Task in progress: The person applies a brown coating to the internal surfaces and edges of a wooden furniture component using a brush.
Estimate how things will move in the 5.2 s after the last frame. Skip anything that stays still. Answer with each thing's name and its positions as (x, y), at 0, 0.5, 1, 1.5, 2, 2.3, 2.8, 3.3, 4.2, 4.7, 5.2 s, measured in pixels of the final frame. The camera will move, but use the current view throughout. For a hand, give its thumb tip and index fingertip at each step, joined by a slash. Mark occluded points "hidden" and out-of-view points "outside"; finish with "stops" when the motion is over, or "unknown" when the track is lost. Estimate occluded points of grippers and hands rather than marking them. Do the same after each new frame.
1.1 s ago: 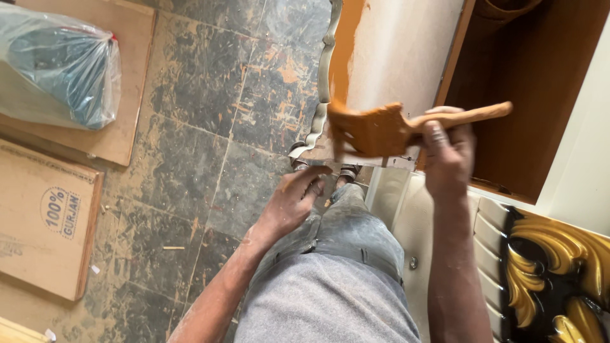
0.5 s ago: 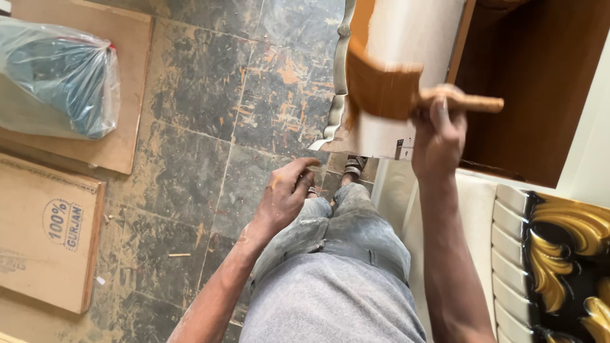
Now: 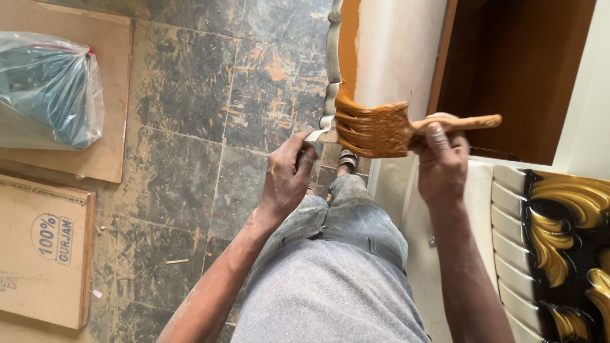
wide paintbrush coated in brown paint: (402, 129) (420, 122) (419, 125) (411, 158) (414, 171) (356, 197) (375, 194) (450, 132) (478, 92) (483, 49) outside
left hand: (314, 147)/(315, 137) (307, 140)/(306, 121) (302, 146)/(302, 125) (300, 151)/(302, 129) (298, 159)/(301, 138) (298, 159)/(300, 140) (294, 157)/(297, 138) (293, 140)/(297, 125) (296, 109)/(296, 94) (292, 17)/outside outside
right hand: (439, 123)/(429, 120) (450, 132)/(440, 133) (448, 144)/(441, 147) (431, 182)/(431, 187) (426, 190)/(429, 195) (380, 213)/(382, 224) (404, 215)/(403, 220) (484, 152)/(480, 139) (503, 109)/(503, 98) (525, 63)/(515, 57) outside

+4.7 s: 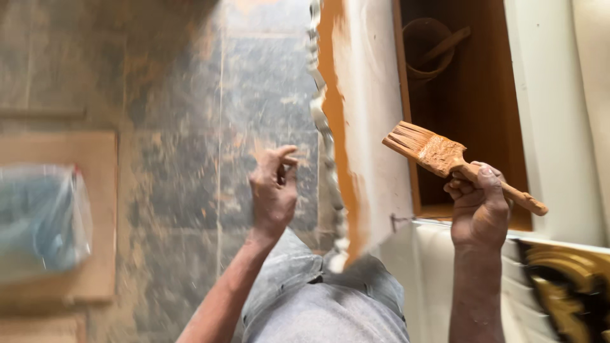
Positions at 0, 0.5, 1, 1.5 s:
wide paintbrush coated in brown paint: (452, 160) (434, 113) (436, 65) (431, 64)
left hand: (295, 164)/(294, 149) (249, 73)/(242, 67) outside outside
right hand: (489, 171)/(479, 165) (453, 121)/(457, 114) (441, 62)/(445, 63) (434, 64)/(438, 69)

